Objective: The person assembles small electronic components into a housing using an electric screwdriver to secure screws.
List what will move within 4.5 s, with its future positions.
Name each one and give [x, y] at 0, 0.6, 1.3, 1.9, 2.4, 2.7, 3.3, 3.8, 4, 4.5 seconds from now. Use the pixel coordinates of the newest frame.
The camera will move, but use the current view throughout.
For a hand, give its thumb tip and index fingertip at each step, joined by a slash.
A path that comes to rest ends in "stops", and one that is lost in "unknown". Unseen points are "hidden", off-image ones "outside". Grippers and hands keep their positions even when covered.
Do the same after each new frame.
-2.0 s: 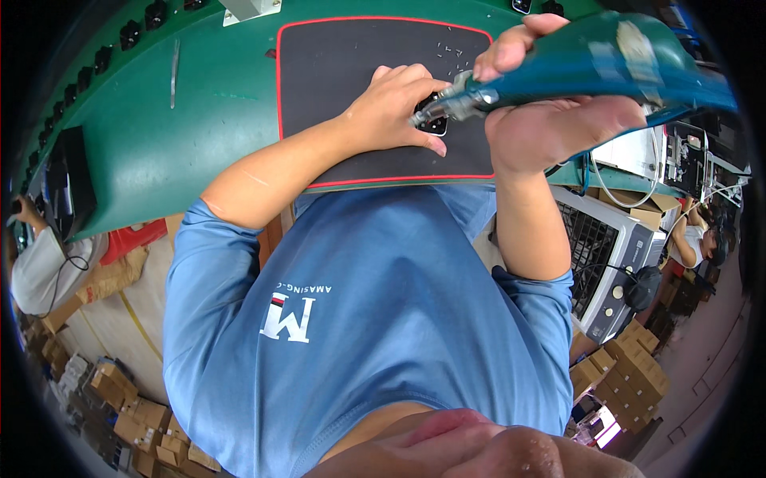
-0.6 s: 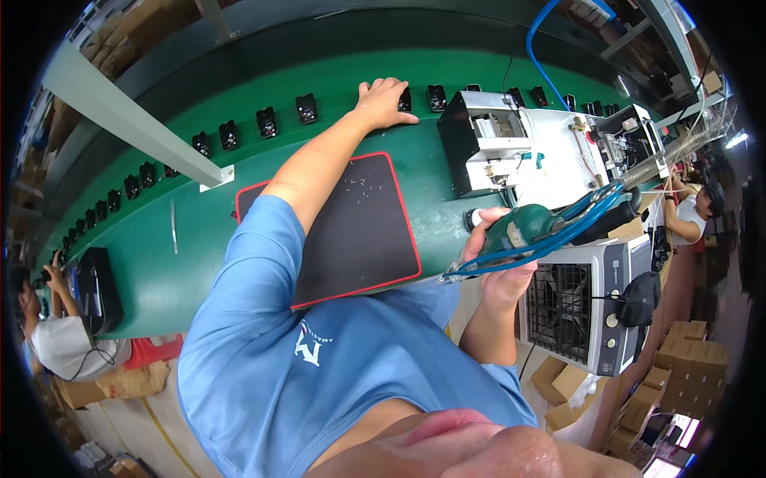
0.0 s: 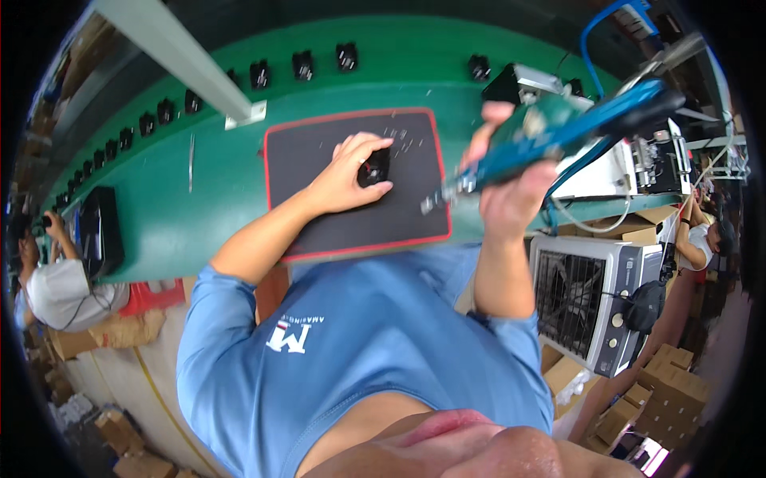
green electric screwdriver: [539, 137] [467, 119] [473, 121] [479, 98] [453, 107] [449, 109] [604, 107] [558, 186] [566, 192] [560, 201]
small black housing: [373, 167] [372, 184] [373, 183] [375, 185] [371, 188] [369, 188] [369, 171] [364, 56] [341, 60] [341, 60]
small black housing: [479, 67] [479, 67] [479, 67] [479, 67] [479, 67] [479, 67] [479, 67] [479, 67] [479, 67] [432, 88]
left hand: [387, 187]/[391, 140] [394, 211]/[397, 159] [396, 210]/[398, 160] [395, 212]/[399, 161] [396, 211]/[399, 161] [395, 212]/[398, 162] [390, 196]/[392, 141] [370, 73]/[364, 36] [429, 79]/[427, 37] [443, 110]/[437, 65]
right hand: [567, 178]/[489, 108] [516, 169]/[424, 93] [517, 174]/[427, 98] [563, 174]/[424, 65] [499, 156]/[409, 84] [493, 155]/[405, 88] [695, 219]/[561, 33] [578, 227]/[524, 159] [584, 234]/[533, 165] [581, 238]/[528, 170]

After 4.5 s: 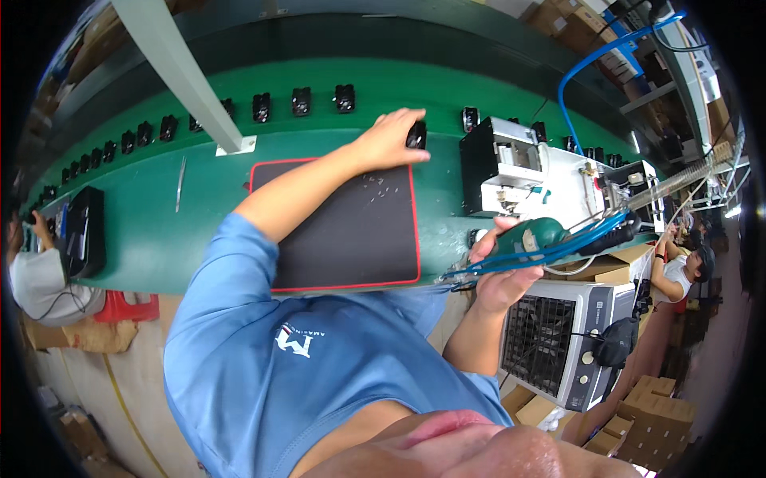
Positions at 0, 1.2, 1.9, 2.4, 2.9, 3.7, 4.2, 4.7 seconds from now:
green electric screwdriver: [527, 245] [447, 170] [462, 164] [428, 158] [425, 157] [531, 191] [516, 230] [520, 243]
small black housing: [415, 135] [360, 222] [360, 222] [359, 227] [358, 227] [372, 158] [363, 125] [356, 99]
small black housing: [470, 118] [470, 118] [470, 118] [470, 118] [470, 118] [470, 118] [470, 118] [451, 110]
left hand: [424, 157]/[422, 113] [372, 257]/[380, 201] [371, 259]/[380, 201] [373, 259]/[382, 204] [371, 260]/[380, 205] [379, 177]/[378, 136] [385, 116]/[383, 82] [451, 142]/[445, 96]
right hand: [545, 278]/[499, 216] [492, 218]/[409, 144] [530, 223]/[421, 135] [466, 195]/[390, 133] [463, 199]/[388, 133] [576, 232]/[495, 156] [530, 261]/[487, 205] [531, 273]/[494, 219]

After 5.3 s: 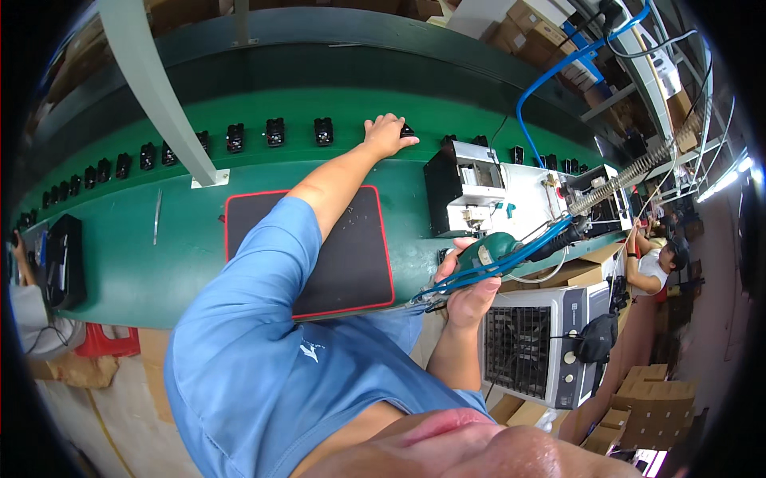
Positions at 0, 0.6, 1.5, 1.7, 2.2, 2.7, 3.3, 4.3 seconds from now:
green electric screwdriver: [485, 258] [460, 188] [441, 199] [465, 189] [417, 203] [421, 207] [416, 186] [413, 192]
small black housing: [407, 131] [332, 259] [331, 257] [332, 257] [331, 256] [331, 255] [334, 259] [335, 260]
left hand: [416, 145]/[402, 119] [346, 286]/[351, 234] [351, 281]/[350, 232] stops
right hand: [500, 287]/[459, 240] [506, 228]/[425, 154] [505, 242]/[400, 166] [576, 246]/[441, 140] [493, 249]/[382, 169] [485, 248]/[387, 181] [477, 229]/[377, 158] [466, 232]/[380, 164]

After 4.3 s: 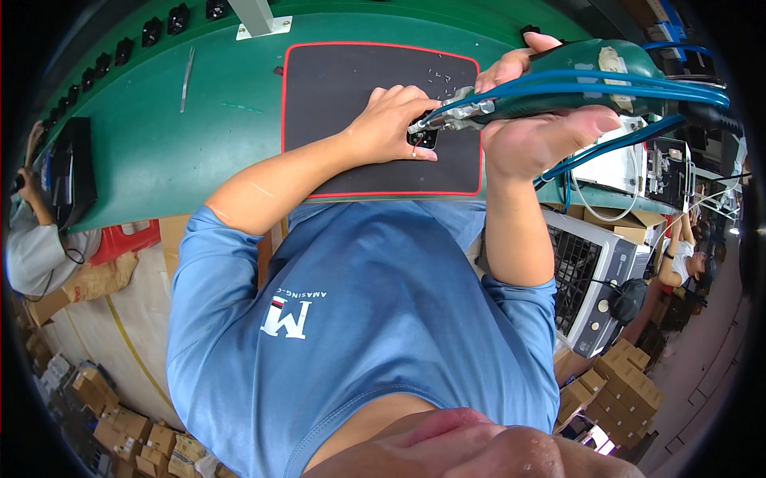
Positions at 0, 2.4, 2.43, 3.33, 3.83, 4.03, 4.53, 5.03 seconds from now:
green electric screwdriver: [572, 81] [584, 202] [584, 201] [588, 108] [583, 105] [586, 107] [587, 104] [641, 116]
small black housing: [423, 131] outside stops
small black housing: hidden [520, 35] [515, 34] [425, 128] stops
left hand: [430, 159]/[440, 107] [508, 47]/[507, 14] [510, 49]/[506, 13] [425, 162]/[448, 114] [426, 161]/[449, 113] [427, 160]/[448, 112] [429, 158]/[448, 112] [426, 159]/[446, 106]
right hand: [623, 151]/[529, 36] [592, 240]/[552, 174] [594, 242]/[553, 173] [627, 179]/[540, 52] [619, 173]/[535, 53] [620, 174]/[538, 56] [622, 175]/[533, 52] [681, 216]/[605, 49]

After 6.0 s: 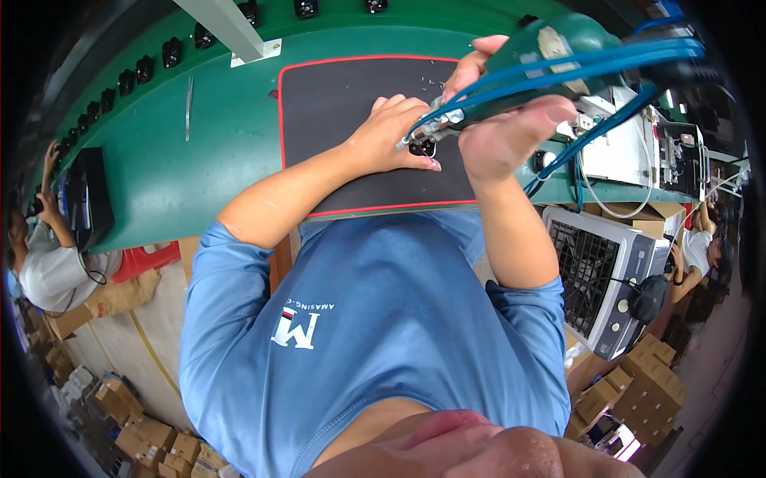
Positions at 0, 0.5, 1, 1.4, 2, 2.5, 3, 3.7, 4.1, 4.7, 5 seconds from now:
green electric screwdriver: [536, 69] [657, 164] [605, 184] [607, 185] [599, 187] [587, 77] [568, 92] [572, 86] [574, 87] [569, 80] [637, 85]
small black housing: [421, 142] [428, 105] [433, 3] [407, 7] stops
small black housing: [528, 22] [528, 22] [528, 22] [520, 26] [452, 58] [417, 129] stops
left hand: [432, 172]/[439, 119] [433, 136]/[436, 81] [430, 25]/outside [504, 41]/[509, 7] [453, 87]/[453, 35] [426, 162]/[430, 107] [430, 162]/[432, 106] [432, 161]/[428, 104] [433, 161]/[428, 102] [430, 160]/[429, 102] [427, 163]/[429, 109]
right hand: [578, 131]/[475, 39] [693, 220]/[632, 107] [620, 221]/[574, 148] [617, 226]/[576, 152] [615, 220]/[570, 151] [651, 184]/[530, 28] [630, 171]/[520, 41] [631, 170]/[520, 35] [632, 162]/[525, 32] [617, 154]/[504, 42] [695, 203]/[591, 7]

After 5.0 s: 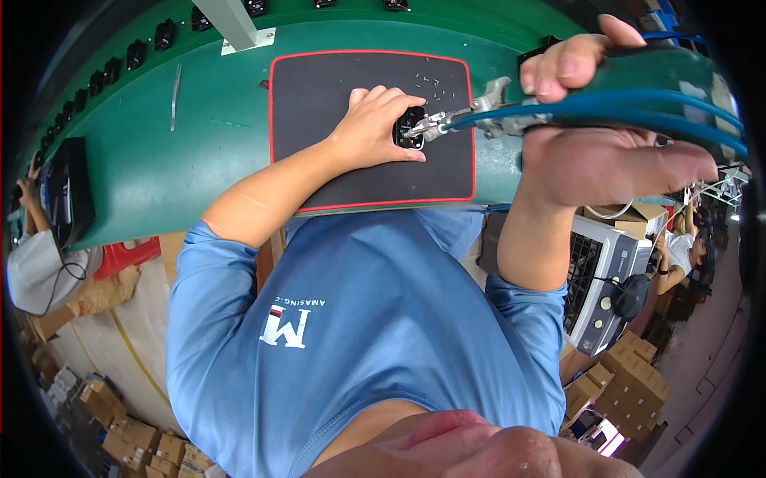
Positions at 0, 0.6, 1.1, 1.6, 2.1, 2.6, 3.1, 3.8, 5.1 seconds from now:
green electric screwdriver: [640, 98] [555, 74] [569, 59] [601, 173] [590, 193] [575, 156] [580, 143] [575, 139] [596, 137]
small black housing: [409, 128] [410, 132] [409, 127] [439, 59] [436, 2] outside stops
left hand: [417, 160]/[421, 106] [420, 163]/[424, 107] [417, 159]/[421, 102] [440, 88]/[439, 39] [430, 30]/outside [593, 258]/[637, 256] [597, 301]/[650, 297] [609, 429]/[637, 449] [569, 430]/[604, 436]
right hand: [686, 210]/[606, 23] [602, 144]/[493, 33] [629, 114]/[517, 15] [621, 226]/[563, 134] [602, 230]/[562, 160] [588, 197]/[541, 130] [593, 182]/[544, 128] [593, 180]/[541, 111] [618, 178]/[560, 106]

